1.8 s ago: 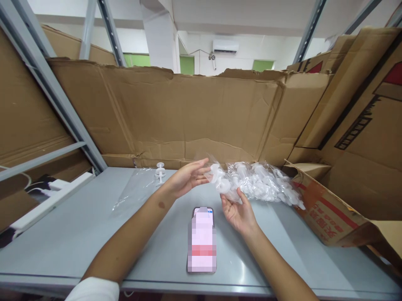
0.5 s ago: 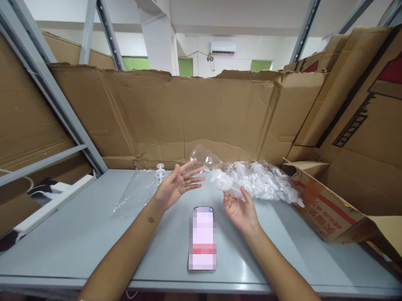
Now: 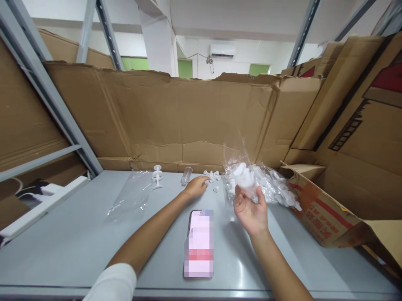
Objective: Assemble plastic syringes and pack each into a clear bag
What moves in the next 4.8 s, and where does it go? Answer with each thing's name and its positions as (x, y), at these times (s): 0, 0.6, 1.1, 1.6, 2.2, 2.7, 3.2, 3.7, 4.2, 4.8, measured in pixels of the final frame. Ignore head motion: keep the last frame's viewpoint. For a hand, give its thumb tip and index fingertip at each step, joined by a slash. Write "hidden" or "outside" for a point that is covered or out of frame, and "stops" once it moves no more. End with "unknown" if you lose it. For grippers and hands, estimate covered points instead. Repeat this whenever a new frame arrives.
clear bag with syringe: (242, 174) (232, 175) (210, 184) (201, 194) (199, 202) (211, 183) (203, 190) (183, 185) (189, 224) (195, 230)
small white nozzle tip: (207, 181) (205, 178) (166, 164) (178, 186) hidden hidden hidden hidden hidden hidden
left hand: (208, 185)/(211, 180) (204, 186)/(208, 182) (170, 166)/(166, 163) (179, 187)/(178, 185) (183, 184)/(178, 192) (189, 192)/(193, 188) (198, 194)/(201, 188) (173, 175)/(179, 178) (201, 197)/(203, 199) (199, 195)/(203, 199)
right hand: (255, 187)/(245, 184) (246, 189)/(237, 186) (231, 193)/(228, 195) (221, 196)/(222, 199) (217, 199)/(213, 205) (233, 192)/(228, 193) (220, 197)/(213, 200) (228, 194)/(221, 190) (210, 208)/(208, 206) (213, 203)/(211, 206)

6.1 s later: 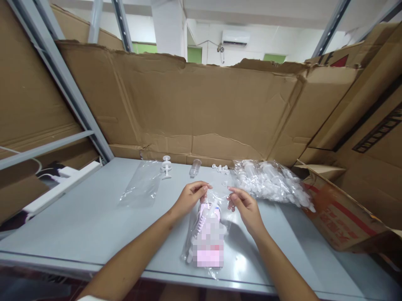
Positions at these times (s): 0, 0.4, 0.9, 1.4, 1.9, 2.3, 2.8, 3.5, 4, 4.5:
clear bag with syringe: (208, 227) (210, 218) (210, 221) (213, 218) (221, 218) (221, 210) (221, 205) (220, 205) (217, 204) (216, 202)
left hand: (208, 187)/(212, 188) (205, 184)/(209, 183) (201, 192)/(206, 197) (211, 194)/(210, 191) (215, 199)/(219, 190) (215, 195)/(215, 190) (213, 192)/(210, 194) (213, 191)/(211, 192) (210, 191)/(207, 193) (209, 189)/(206, 190)
right hand: (233, 195)/(229, 189) (236, 194)/(232, 189) (240, 197)/(234, 198) (232, 195)/(232, 190) (237, 193)/(237, 188) (231, 194)/(230, 187) (232, 194)/(228, 197) (233, 194)/(231, 192) stops

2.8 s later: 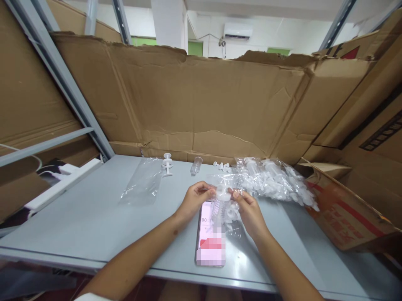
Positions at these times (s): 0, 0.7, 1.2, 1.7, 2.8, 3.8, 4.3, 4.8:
clear bag with syringe: (225, 206) (224, 205) (221, 204) (220, 202) (275, 171) (274, 169) (269, 169) (269, 169)
clear syringe barrel: (197, 166) (197, 166) (197, 166) (197, 166) (197, 166) (197, 165) (234, 188) (263, 183)
left hand: (216, 190)/(212, 193) (215, 190)/(213, 191) (212, 189)/(209, 192) (211, 187)/(208, 189) (201, 182)/(202, 184) (198, 172)/(196, 171) (226, 191)/(219, 186) (230, 183)/(230, 179)
right hand: (234, 193)/(231, 195) (236, 193)/(234, 190) (234, 193)/(232, 189) (237, 191)/(231, 188) (274, 174)/(288, 169) (268, 181)/(270, 174) (238, 191)/(239, 175) (262, 179)/(263, 175)

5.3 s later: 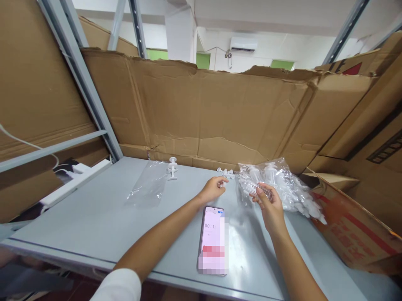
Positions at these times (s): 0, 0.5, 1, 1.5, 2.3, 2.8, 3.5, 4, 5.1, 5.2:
clear syringe barrel: (261, 192) (239, 196) (233, 201) (232, 204) (234, 202) (233, 203) (235, 203) (234, 204) stops
small white screw cap: (224, 184) (217, 194) (215, 198) (216, 202) (218, 200) (216, 199) (220, 201) (215, 202) (217, 205) (216, 205)
left hand: (225, 189)/(228, 183) (217, 193)/(216, 192) (218, 198)/(218, 196) (216, 196)/(214, 202) (216, 205)/(220, 206) (216, 197)/(220, 197) (217, 205)/(225, 196) (216, 199)/(216, 201) (217, 198)/(214, 204) (217, 201)/(212, 204)
right hand: (259, 190)/(260, 185) (241, 199)/(244, 191) (235, 208)/(237, 199) (235, 212)/(233, 201) (236, 206)/(236, 198) (235, 208)/(236, 199) (238, 203)/(237, 201) (235, 208)/(236, 200) stops

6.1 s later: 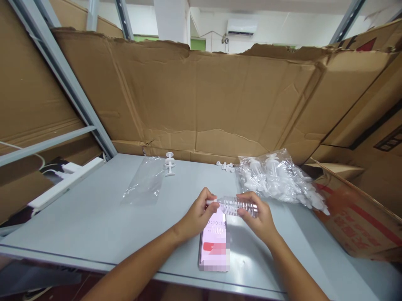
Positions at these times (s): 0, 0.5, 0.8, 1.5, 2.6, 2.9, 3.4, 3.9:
left hand: (217, 203)/(213, 203) (218, 196)/(213, 205) (220, 210)/(213, 208) (221, 215)/(213, 215) (217, 197)/(214, 204) (221, 212)/(215, 213) (220, 200)/(216, 206) (222, 206)/(214, 209)
right hand: (237, 207)/(238, 200) (237, 211)/(239, 201) (242, 205)/(240, 199) (243, 204)/(240, 200) (238, 202)/(239, 198) (242, 199)/(239, 200) (241, 202)/(241, 199) (239, 196)/(238, 203)

